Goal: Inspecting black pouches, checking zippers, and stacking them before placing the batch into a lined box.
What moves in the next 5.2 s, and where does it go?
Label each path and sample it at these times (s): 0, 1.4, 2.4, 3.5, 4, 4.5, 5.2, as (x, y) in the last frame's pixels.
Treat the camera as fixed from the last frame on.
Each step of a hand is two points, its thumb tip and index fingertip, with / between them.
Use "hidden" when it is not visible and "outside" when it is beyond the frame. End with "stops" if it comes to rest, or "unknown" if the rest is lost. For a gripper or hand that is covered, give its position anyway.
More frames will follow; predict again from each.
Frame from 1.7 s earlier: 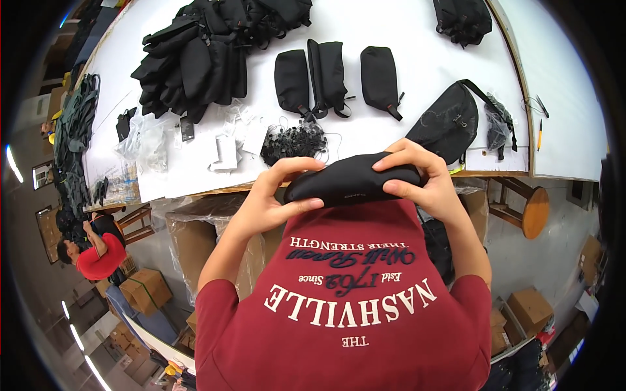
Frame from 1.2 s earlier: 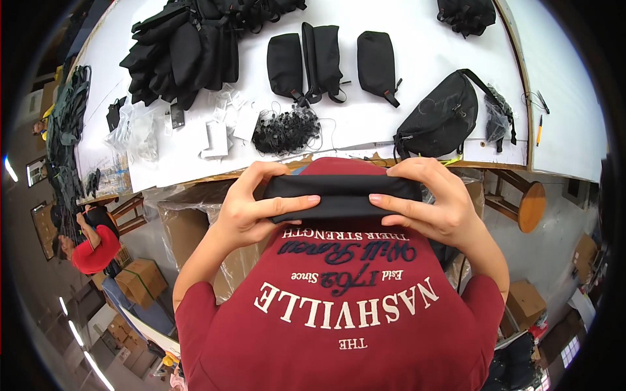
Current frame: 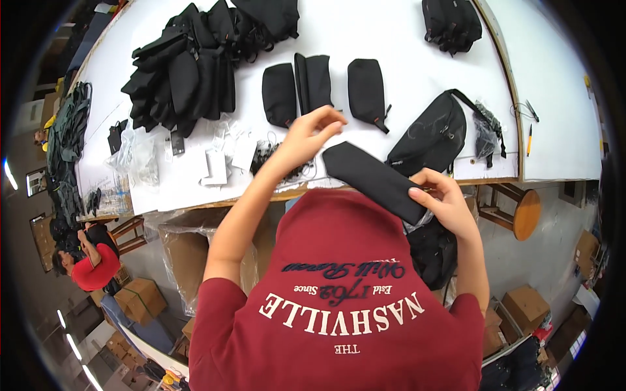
row of black pouches: (299, 90) (316, 91) (318, 89) (320, 104) (315, 102) (320, 107) (320, 107)
black zippered pouch: (376, 181) (352, 87) hidden hidden hidden hidden hidden
black zippered pouch: (367, 92) (334, 94) hidden hidden hidden hidden hidden
black zippered pouch: hidden hidden hidden (412, 9) (412, 9) (417, 14) (380, 85)
left hand: (342, 129)/(345, 129) (281, 97)/(259, 86) (351, 93)/(311, 66) unknown
right hand: (411, 192)/(412, 193) (350, 102)/(359, 88) (344, 106)/(357, 87) (373, 106)/(372, 92) (371, 93)/(368, 86) (407, 27)/(423, 23) (431, 58)/(440, 48)

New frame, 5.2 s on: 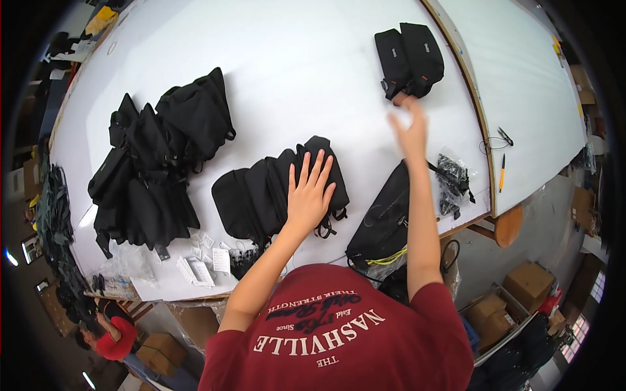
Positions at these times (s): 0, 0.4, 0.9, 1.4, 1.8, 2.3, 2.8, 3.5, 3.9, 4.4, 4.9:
row of black pouches: (280, 193) (280, 193) (284, 189) (285, 192) (285, 192) (285, 192) (289, 187) (300, 185) (300, 185) (299, 180) (306, 181)
black zippered pouch: (423, 54) (429, 49) (341, 164) (344, 168) (344, 168) hidden hidden hidden hidden hidden hidden
black zippered pouch: hidden hidden (427, 54) (424, 51) (433, 73) (369, 156) (356, 162) (362, 169) (362, 169) hidden hidden
black zippered pouch: (392, 58) (392, 58) (392, 58) (392, 58) (392, 58) (392, 58) (392, 58) (398, 62) (401, 72) (366, 157) (378, 152)
right hand: (384, 120)/(395, 102) (419, 65)/(435, 45) (348, 186)/(351, 164) (413, 62)/(450, 60) (425, 91)/(432, 86) (377, 168)/(383, 149) (359, 177)/(371, 154) (398, 71)/(416, 62) (410, 78)/(416, 76) (372, 157)/(380, 139) (372, 155)/(381, 149)

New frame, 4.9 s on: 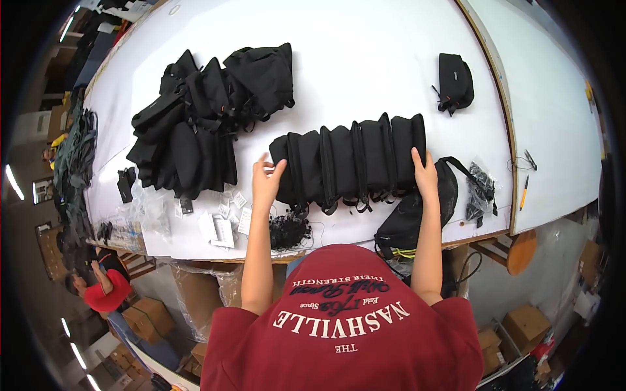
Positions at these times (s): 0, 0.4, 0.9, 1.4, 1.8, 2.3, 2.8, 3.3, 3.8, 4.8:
row of black pouches: (348, 161) (350, 160) (359, 158) (272, 181) (176, 275) (221, 293) (254, 299) (255, 297) (249, 298) (246, 300)
left hand: (284, 162)/(263, 153) (315, 159)/(294, 145) (334, 164)/(318, 141) (260, 193)/(246, 168) (189, 293)/(181, 283) (228, 306)/(230, 303) (263, 310)/(266, 310) (265, 305)/(263, 309) (262, 309)/(255, 316) (254, 285)/(250, 281)
right hand: (412, 149)/(419, 148) (393, 149)/(409, 145) (397, 159)/(402, 154) (353, 153)/(360, 132) (197, 253)/(197, 228) (219, 286)/(223, 274) (262, 292)/(260, 279) (262, 292)/(260, 275) (261, 287)/(254, 275) (267, 294)/(260, 277)

